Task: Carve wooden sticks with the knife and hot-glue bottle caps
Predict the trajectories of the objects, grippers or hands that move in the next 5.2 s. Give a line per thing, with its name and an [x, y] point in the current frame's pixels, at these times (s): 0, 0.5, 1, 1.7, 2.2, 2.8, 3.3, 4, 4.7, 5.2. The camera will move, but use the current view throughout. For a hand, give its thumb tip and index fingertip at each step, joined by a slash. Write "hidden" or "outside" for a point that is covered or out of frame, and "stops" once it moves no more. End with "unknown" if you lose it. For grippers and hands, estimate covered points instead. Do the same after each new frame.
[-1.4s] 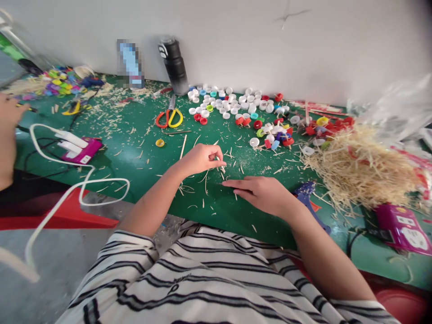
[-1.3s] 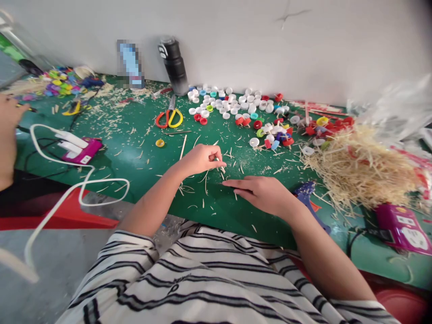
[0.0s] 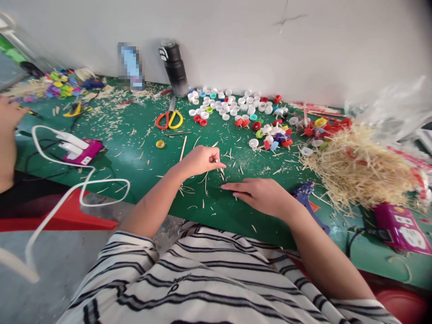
red and black utility knife: [227, 190] [227, 190] [228, 191] [232, 184] [233, 183] [235, 177] [235, 179] [229, 172] stops
left hand: [224, 167]/[213, 166] [225, 167]/[212, 165] [224, 161]/[214, 162] [223, 164]/[219, 164] [223, 160]/[224, 161] [223, 164]/[226, 160] [224, 162]/[227, 161] [221, 161]/[223, 160] [223, 160]/[224, 159] [221, 159]/[220, 159]
right hand: [237, 192]/[222, 186] [237, 193]/[222, 186] [237, 192]/[222, 186] [239, 186]/[227, 178] [239, 185]/[228, 176] [241, 180]/[230, 170] [241, 181]/[229, 172] [235, 177]/[227, 165] [238, 179]/[229, 167] [236, 180]/[228, 169]

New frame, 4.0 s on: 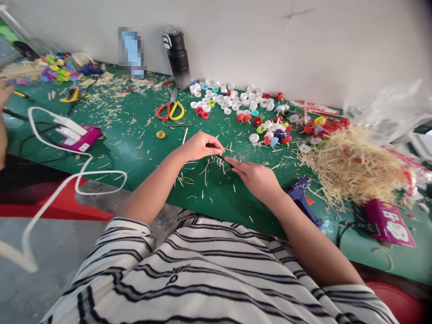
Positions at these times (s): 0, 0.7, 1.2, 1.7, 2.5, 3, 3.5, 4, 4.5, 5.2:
red and black utility knife: [229, 165] [232, 165] [230, 166] [229, 167] [227, 167] [231, 171] [230, 171] [233, 172] [234, 173] [231, 166]
left hand: [222, 152]/[223, 152] [224, 152]/[224, 152] [221, 151]/[221, 151] [222, 153]/[221, 152] [223, 154]/[223, 153] [222, 154]/[221, 153] [223, 154]/[221, 153] [217, 144]/[217, 142] [221, 153]/[225, 153] [221, 155]/[223, 155]
right hand: [235, 170]/[227, 157] [238, 172]/[229, 160] [236, 172]/[228, 161] [234, 172]/[226, 160] [233, 173]/[225, 162] [237, 176]/[229, 165] [234, 175]/[226, 164] [239, 176]/[229, 167] [239, 175]/[228, 166] [236, 171]/[229, 159]

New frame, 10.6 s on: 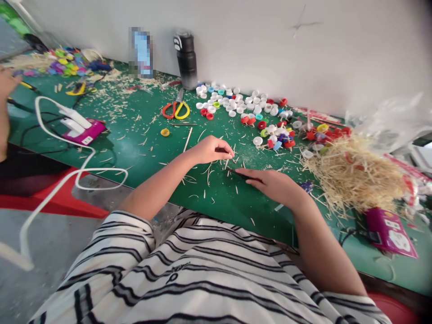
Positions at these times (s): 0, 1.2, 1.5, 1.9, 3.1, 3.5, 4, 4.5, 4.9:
red and black utility knife: [245, 176] [240, 172] [242, 173] [237, 172] [242, 178] [244, 173] [241, 172] [241, 176] [242, 176]

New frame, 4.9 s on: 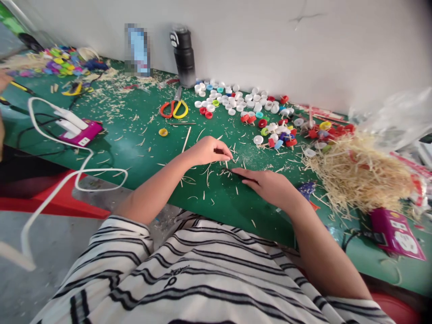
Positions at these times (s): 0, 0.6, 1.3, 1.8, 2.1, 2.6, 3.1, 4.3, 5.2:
red and black utility knife: [242, 176] [241, 179] [241, 179] [241, 179] [240, 178] [236, 170] [233, 170] [233, 173] [246, 173]
short wooden stick: [226, 163] [223, 157] [222, 158] [224, 159] [224, 159] [223, 158] [221, 155] [224, 160] [225, 161]
left hand: [229, 159]/[231, 158] [221, 151]/[229, 154] [228, 154]/[230, 149] [228, 156]/[229, 156] [227, 154]/[230, 157] [226, 156]/[227, 156] [223, 152]/[224, 152] [227, 157]/[225, 155] [229, 157]/[231, 158]
right hand: [246, 179]/[233, 170] [243, 181]/[231, 171] [243, 181]/[231, 172] [245, 181]/[231, 172] [244, 179]/[231, 170] [241, 174]/[230, 163] [238, 174]/[228, 163] [238, 177]/[228, 166] [249, 175]/[237, 164]

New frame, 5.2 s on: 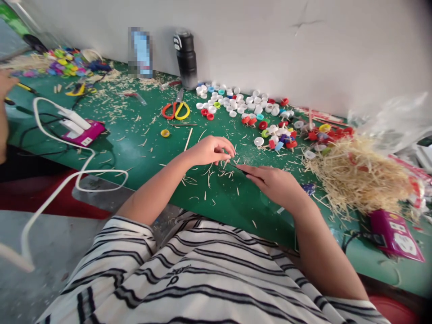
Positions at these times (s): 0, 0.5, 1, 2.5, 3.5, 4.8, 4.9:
red and black utility knife: [247, 174] [250, 174] [257, 161] [247, 173] [244, 171] [234, 170] [234, 169]
left hand: [230, 158]/[232, 159] [225, 157]/[230, 160] [228, 166]/[234, 169] [230, 156]/[232, 156] [232, 157]/[225, 158] [230, 153]/[224, 154] [230, 153]/[225, 154]
right hand: [250, 175]/[238, 165] [252, 177]/[244, 165] [248, 166]/[240, 153] [248, 180]/[239, 165] [247, 172]/[236, 164] [242, 172]/[232, 163] [241, 172]/[232, 163]

